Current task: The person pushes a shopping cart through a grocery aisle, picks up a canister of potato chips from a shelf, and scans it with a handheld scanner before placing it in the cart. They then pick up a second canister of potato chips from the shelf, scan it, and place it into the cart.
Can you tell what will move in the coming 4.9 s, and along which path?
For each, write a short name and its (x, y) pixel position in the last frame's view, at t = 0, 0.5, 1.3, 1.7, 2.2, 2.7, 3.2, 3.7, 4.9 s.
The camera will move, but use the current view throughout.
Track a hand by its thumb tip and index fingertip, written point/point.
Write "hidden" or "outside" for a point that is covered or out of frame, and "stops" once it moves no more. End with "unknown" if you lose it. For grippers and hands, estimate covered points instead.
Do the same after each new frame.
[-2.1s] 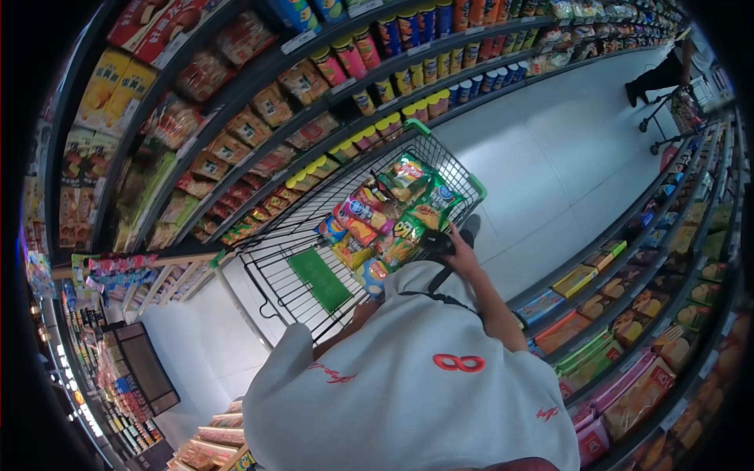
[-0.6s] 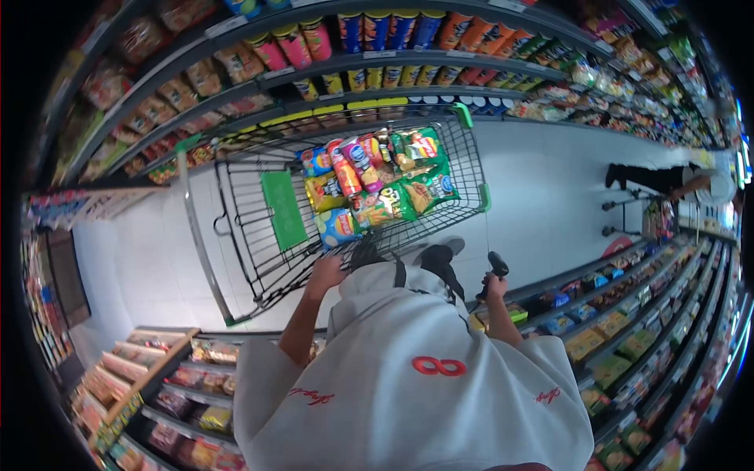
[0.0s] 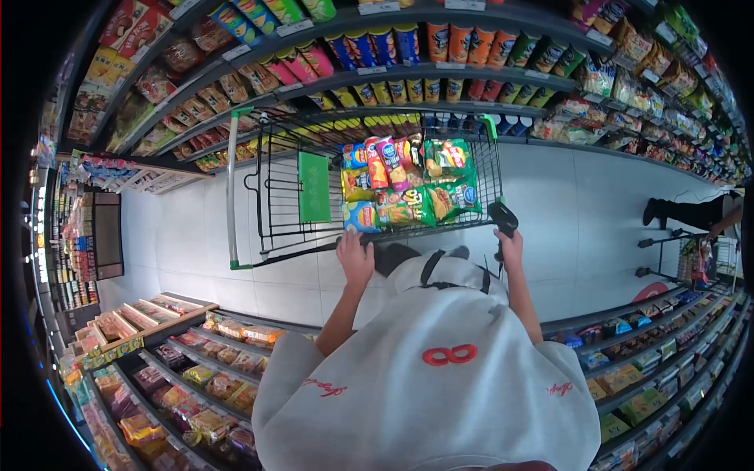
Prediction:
wire shopping cart with green trim: (368, 183) (426, 169) stops
black handheld barcode scanner: (503, 218) (517, 215) (546, 212) (559, 273) (549, 255) (571, 224) (588, 196) (595, 171) (507, 198)
red potato chip canister: (376, 164) (376, 164) (376, 164) (427, 146) (418, 145) (477, 175) (558, 142) (581, 143) (455, 145)
left hand: (370, 246)/(360, 235) (378, 257)/(371, 247) (426, 171)/(417, 172) (442, 168)/(427, 166) (424, 156)/(418, 156) (467, 210)/(482, 188) (561, 186)/(535, 156) (563, 167)/(560, 150) (453, 159)/(446, 144)
right hand: (496, 231)/(499, 229) (509, 225)/(510, 225) (539, 222)/(539, 222) (550, 280)/(551, 280) (546, 268)/(546, 267) (571, 241)/(570, 231) (580, 216)/(581, 199) (586, 188)/(584, 166) (519, 214)/(506, 187)

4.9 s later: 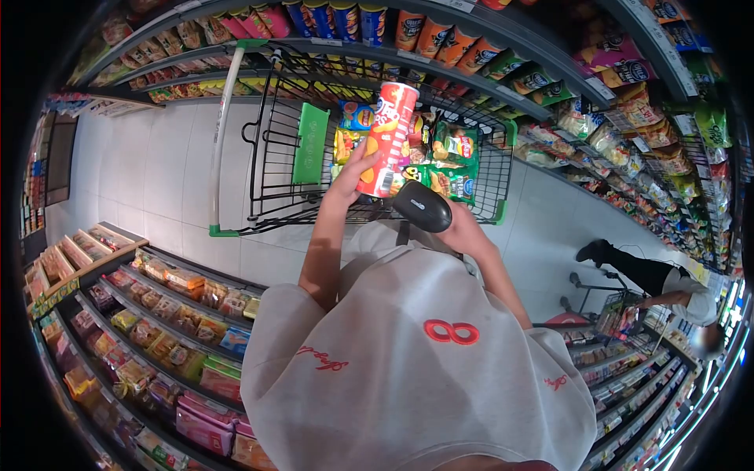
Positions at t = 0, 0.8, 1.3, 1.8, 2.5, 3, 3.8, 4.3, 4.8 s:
wire shopping cart with green trim: (371, 151) (371, 151) (371, 151) (371, 151) (371, 151) (372, 148) (363, 152) (336, 158) (305, 154)
black handheld barcode scanner: (422, 207) (447, 200) (508, 195) (542, 212) (535, 215) (504, 212) (480, 214) (457, 225) (426, 211)
red potato chip canister: (388, 140) (394, 125) (534, 81) (586, 26) outside stops
left hand: (381, 154)/(383, 136) (382, 130)/(386, 116) (541, 113)/(530, 82) (583, 46)/(587, 18) (546, 13)/outside (410, 179)/(396, 167) (380, 235)/(368, 229) (353, 248)/(334, 241) (313, 235)/(298, 227)
right hand: (429, 226)/(424, 196) (446, 218)/(447, 192) (503, 211)/(507, 192) (534, 223)/(539, 215) (526, 230)/(528, 222) (503, 226)/(506, 209) (476, 230)/(480, 217) (452, 241)/(460, 226) (422, 231)/(427, 220)

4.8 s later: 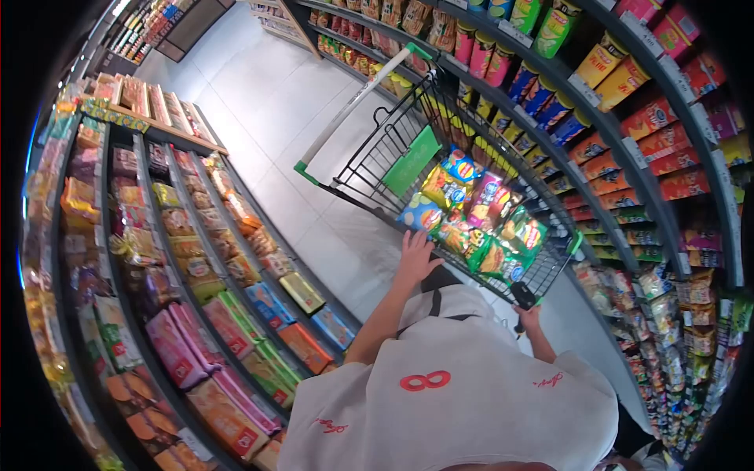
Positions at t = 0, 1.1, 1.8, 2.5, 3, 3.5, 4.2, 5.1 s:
wire shopping cart with green trim: (445, 188) (379, 132) (350, 106) (330, 103) (311, 93) (305, 83) (285, 71) (266, 83)
black handheld barcode scanner: (522, 296) (452, 202) (401, 161) (366, 147) (331, 128) (314, 117) (274, 109) (251, 110)
left hand: (442, 261)/(432, 247) (338, 225)/(333, 219) (298, 248)/(301, 255) (279, 226)/(282, 230) (247, 164)/(250, 168) (236, 98)/(239, 98) (236, 79)/(235, 79) (229, 99)/(230, 102)
right hand: (511, 310)/(518, 303) (447, 214)/(457, 211) (392, 168)/(404, 175) (363, 155)/(371, 160) (323, 135)/(334, 139) (307, 122)/(315, 126) (265, 112)/(272, 118) (245, 115)/(256, 116)

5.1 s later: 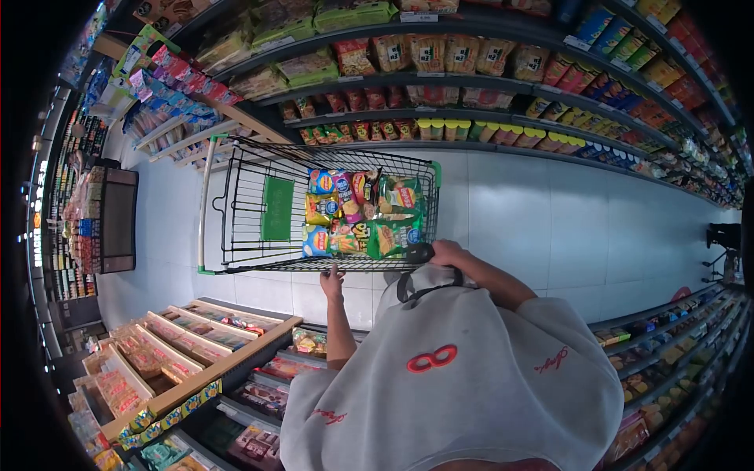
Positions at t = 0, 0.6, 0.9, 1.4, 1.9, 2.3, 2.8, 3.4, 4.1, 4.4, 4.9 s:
wire shopping cart with green trim: (330, 210) (335, 218) (347, 219) (370, 218) (379, 215) (374, 212) (383, 206) (429, 206) (470, 205) (481, 211) (514, 211)
black handheld barcode scanner: (419, 252) (432, 242) (455, 237) (503, 284) (460, 342) (458, 346) (444, 375) (503, 357) (574, 356) (583, 353) (622, 328)
left hand: (336, 263)/(333, 265) (351, 276)/(352, 277) (341, 288)/(336, 288) (332, 300)/(334, 296) (341, 297)/(349, 285) (374, 295)/(380, 285) (383, 296)/(384, 288) (453, 293)/(462, 281) (506, 299)/(512, 285) (532, 295)/(527, 289) (581, 300)/(565, 295)
right hand: (428, 264)/(434, 253) (441, 255)/(446, 244) (462, 251)/(466, 236) (491, 291)/(498, 291) (450, 349)/(457, 351) (446, 348)/(449, 348) (431, 375)/(435, 376) (493, 359)/(495, 360) (566, 357)/(568, 356) (575, 355)/(576, 354) (616, 332)/(615, 331)

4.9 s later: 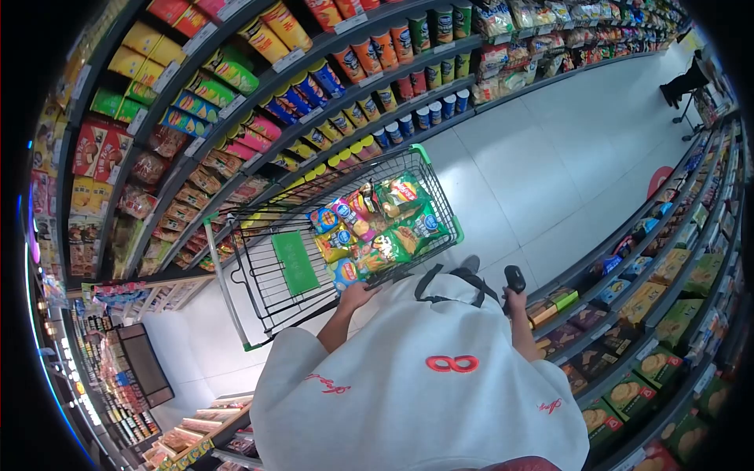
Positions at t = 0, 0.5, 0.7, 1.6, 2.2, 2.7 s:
wire shopping cart with green trim: (339, 238) (355, 228) (360, 222) (391, 204) stops
black handheld barcode scanner: (514, 279) (521, 234) (500, 214) (494, 161) (486, 136) (477, 122)
purple potato chip canister: (352, 219) (352, 219) (352, 219) (352, 219) (398, 144) (390, 140)
left hand: (380, 289)/(369, 291) (405, 266)/(394, 269) (412, 257)/(402, 259) (406, 186)/(396, 191) (394, 137)/(385, 146) (392, 134)/(381, 140)
right hand: (505, 288)/(506, 288) (514, 247)/(517, 248) (496, 223)/(508, 211) (493, 168)/(505, 151) (487, 144)/(492, 128) (479, 128)/(480, 118)

